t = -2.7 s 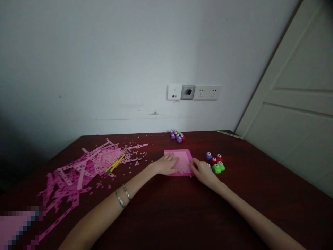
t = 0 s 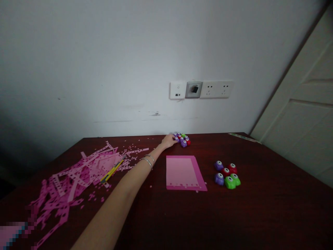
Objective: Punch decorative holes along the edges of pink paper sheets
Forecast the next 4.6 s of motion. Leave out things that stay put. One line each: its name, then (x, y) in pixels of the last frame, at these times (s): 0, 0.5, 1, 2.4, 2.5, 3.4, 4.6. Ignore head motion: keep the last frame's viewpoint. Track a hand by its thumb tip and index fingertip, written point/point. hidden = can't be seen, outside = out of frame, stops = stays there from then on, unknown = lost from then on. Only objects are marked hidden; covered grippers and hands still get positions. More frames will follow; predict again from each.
purple craft punch: (176, 140) (177, 141) (180, 165) (195, 181) (196, 181) (197, 182) (201, 179)
left hand: (179, 142)/(176, 141) (179, 143)/(177, 143) (180, 168)/(180, 161) (171, 166)/(164, 167) (171, 168)/(163, 167) (171, 171)/(166, 163) (189, 155)/(195, 157)

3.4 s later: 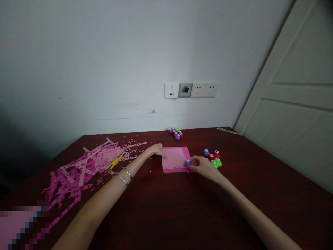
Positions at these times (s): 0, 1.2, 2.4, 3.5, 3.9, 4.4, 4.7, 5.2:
left hand: (167, 159)/(162, 154) (182, 145)/(187, 148) (167, 151)/(167, 148) (172, 161)/(170, 163) (170, 159)/(169, 163) (170, 157)/(169, 159) (170, 157)/(170, 159) (172, 158)/(172, 160)
right hand: (188, 166)/(190, 166) (190, 162)/(191, 161) (189, 167)/(190, 166) (189, 167)/(190, 168) (189, 167)/(189, 166) (183, 166)/(186, 167) (182, 169)/(184, 169) (181, 168)/(183, 170)

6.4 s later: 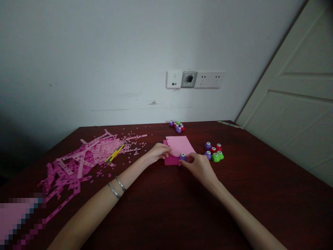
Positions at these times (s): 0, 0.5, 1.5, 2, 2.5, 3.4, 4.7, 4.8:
left hand: (172, 150)/(172, 152) (170, 150)/(169, 152) (171, 142)/(167, 144) (169, 139)/(167, 142) (168, 139)/(166, 142) (169, 140)/(167, 143) stops

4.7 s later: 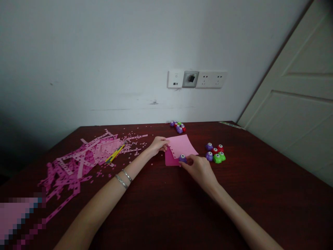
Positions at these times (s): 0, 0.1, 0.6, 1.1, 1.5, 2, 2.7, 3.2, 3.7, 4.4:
purple craft punch: (183, 159) (183, 159) (182, 159) (184, 157) (184, 157) (182, 162) (181, 164) (186, 173) (182, 159) (183, 159)
right hand: (183, 162)/(185, 162) (183, 162)/(185, 162) (182, 162)/(185, 162) (184, 160)/(185, 160) (184, 160)/(186, 159) (186, 160)/(186, 163) (176, 164)/(180, 167) (190, 178)/(185, 173) (183, 164)/(188, 169) (182, 162)/(186, 167)

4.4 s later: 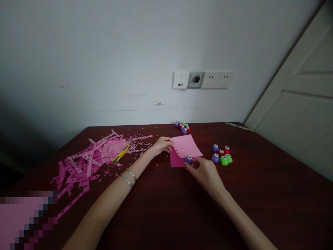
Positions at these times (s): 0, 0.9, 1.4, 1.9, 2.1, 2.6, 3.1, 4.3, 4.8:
purple craft punch: (188, 160) (188, 161) (188, 162) (187, 162) (187, 162) (188, 162) (188, 162) (192, 151) (193, 150)
right hand: (188, 163)/(192, 168) (187, 163)/(191, 168) (187, 164)/(191, 168) (187, 165)/(190, 168) (187, 164)/(190, 167) (188, 165)/(191, 167) (188, 164)/(191, 167) (193, 155)/(193, 153) (194, 152)/(192, 152)

